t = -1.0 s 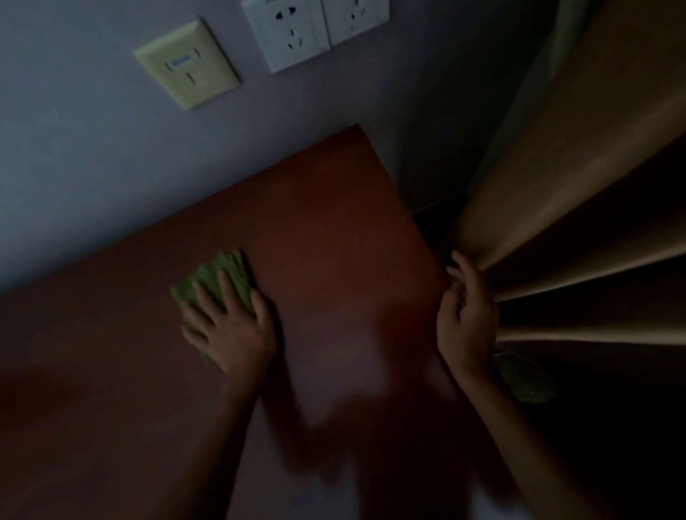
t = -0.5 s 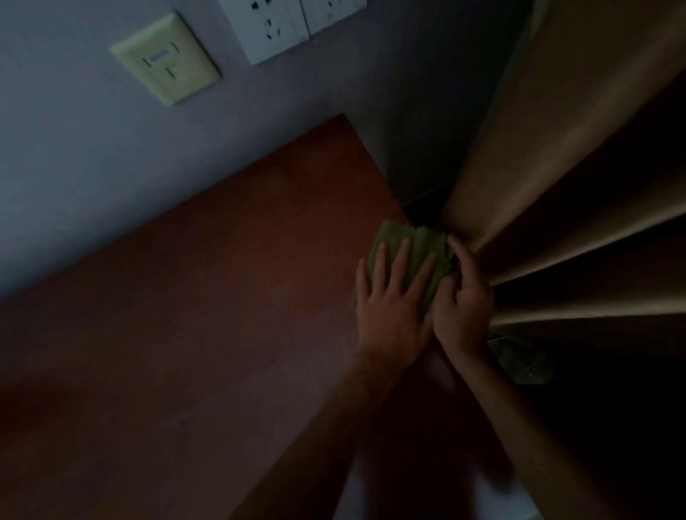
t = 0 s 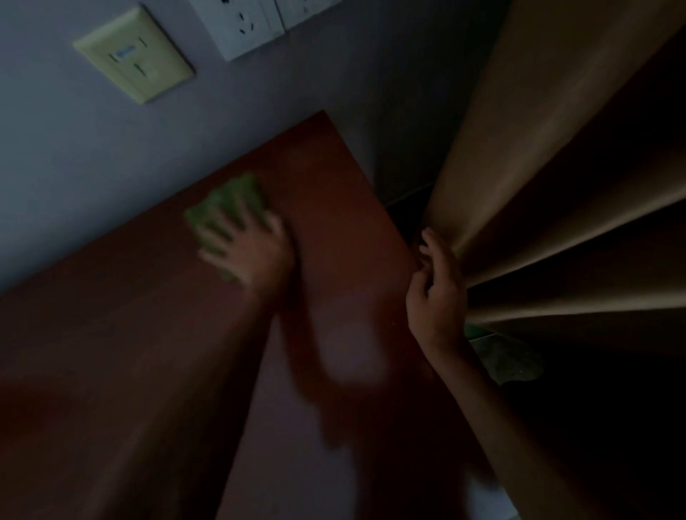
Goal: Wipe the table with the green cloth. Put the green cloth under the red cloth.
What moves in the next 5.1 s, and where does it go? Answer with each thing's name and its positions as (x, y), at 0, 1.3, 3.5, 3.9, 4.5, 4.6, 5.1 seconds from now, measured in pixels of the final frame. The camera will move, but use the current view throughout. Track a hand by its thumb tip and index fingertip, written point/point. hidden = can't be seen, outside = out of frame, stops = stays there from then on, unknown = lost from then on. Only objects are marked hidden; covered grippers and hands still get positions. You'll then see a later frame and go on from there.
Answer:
green cloth: (228, 220) (468, 410) hidden hidden outside outside outside
left hand: (271, 220)/(243, 207) (467, 471)/(485, 426) unknown
right hand: (428, 269)/(428, 230) (478, 330)/(463, 327) unknown

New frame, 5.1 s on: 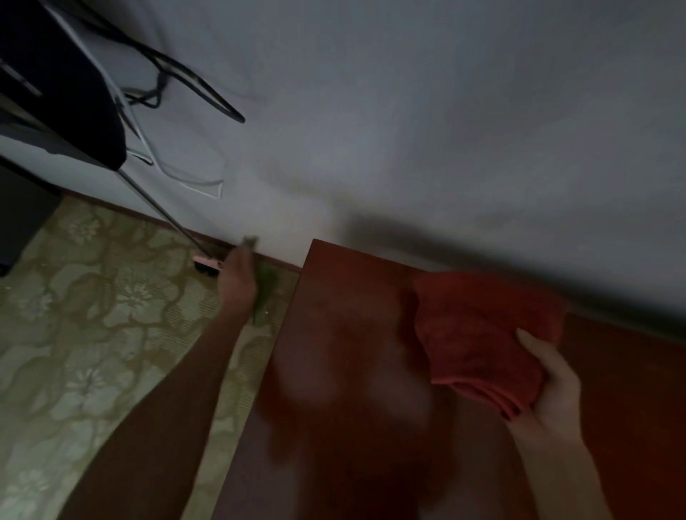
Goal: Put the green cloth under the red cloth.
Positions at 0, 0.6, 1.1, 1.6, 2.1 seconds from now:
green cloth: (260, 285) (292, 336) (324, 386) (329, 408) (316, 396)
folded red cloth: (485, 336) (476, 323) (409, 310) (349, 289) (352, 287)
left hand: (247, 256)/(248, 251) (315, 253)/(315, 242) (360, 408)/(362, 369) (361, 435)/(364, 388) (339, 406)/(331, 366)
right hand: (521, 338)/(486, 312) (502, 321)/(485, 301) (424, 309)/(411, 299) (367, 287)/(394, 260) (337, 320)/(323, 293)

